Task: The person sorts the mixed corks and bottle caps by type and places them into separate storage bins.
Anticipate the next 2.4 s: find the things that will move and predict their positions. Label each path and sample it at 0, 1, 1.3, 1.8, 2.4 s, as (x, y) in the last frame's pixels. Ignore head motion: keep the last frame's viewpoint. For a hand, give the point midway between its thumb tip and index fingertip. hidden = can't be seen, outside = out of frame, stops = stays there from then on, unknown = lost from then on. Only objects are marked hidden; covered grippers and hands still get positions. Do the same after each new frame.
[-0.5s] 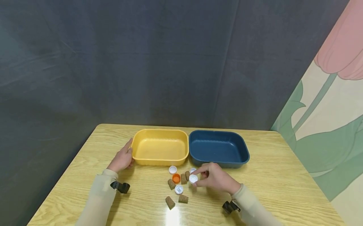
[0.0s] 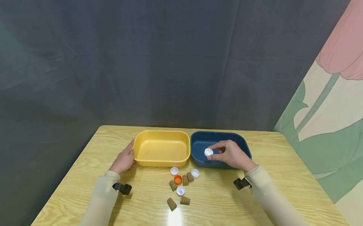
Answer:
white bottle cap: (209, 152) (216, 139) (215, 142) (214, 145) (214, 145)
right hand: (211, 155) (219, 141) (218, 144) stops

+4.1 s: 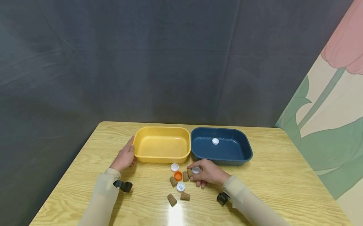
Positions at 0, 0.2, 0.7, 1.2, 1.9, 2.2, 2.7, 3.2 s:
brown cork: (190, 173) (190, 173) (189, 173) (188, 172) (185, 153) (182, 146) (175, 137) (172, 136)
right hand: (192, 174) (192, 175) (192, 175) (191, 173) (187, 155) (184, 147) (178, 139) (175, 138)

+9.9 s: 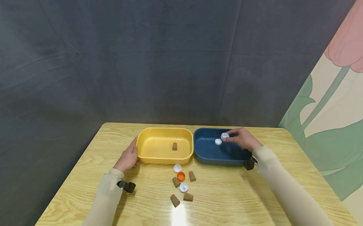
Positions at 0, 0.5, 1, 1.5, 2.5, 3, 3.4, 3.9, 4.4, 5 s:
white bottle cap: (225, 136) (224, 137) (224, 145) stops
brown cork: (192, 176) (192, 176) (192, 176) (192, 176) (192, 176) (192, 176) (192, 176) (192, 176) (191, 176) (188, 169)
left hand: (140, 142) (140, 141) (140, 141) (140, 141) (140, 141) (141, 140) (146, 145) stops
right hand: (228, 138) (227, 138) (227, 139) (226, 137) (197, 169) (191, 176) (193, 176) (194, 178) (193, 177) (190, 170)

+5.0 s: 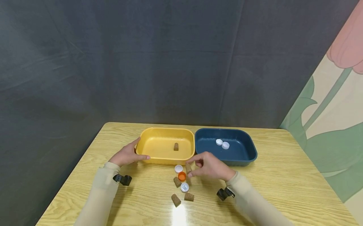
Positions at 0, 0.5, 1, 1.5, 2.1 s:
brown cork: (189, 169) (185, 153) (179, 144) (173, 140) (169, 141)
right hand: (191, 170) (187, 155) (181, 146) (175, 142) (173, 142)

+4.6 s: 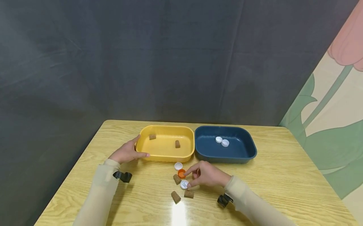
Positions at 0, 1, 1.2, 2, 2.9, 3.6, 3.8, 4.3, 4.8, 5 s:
brown cork: (189, 194) (189, 194) (189, 194) (188, 192) (190, 170) (192, 161) (196, 163) (203, 168) stops
right hand: (190, 182) (194, 196) (193, 196) (193, 194) (195, 173) (192, 161) (195, 161) (201, 169) (206, 170) (207, 170)

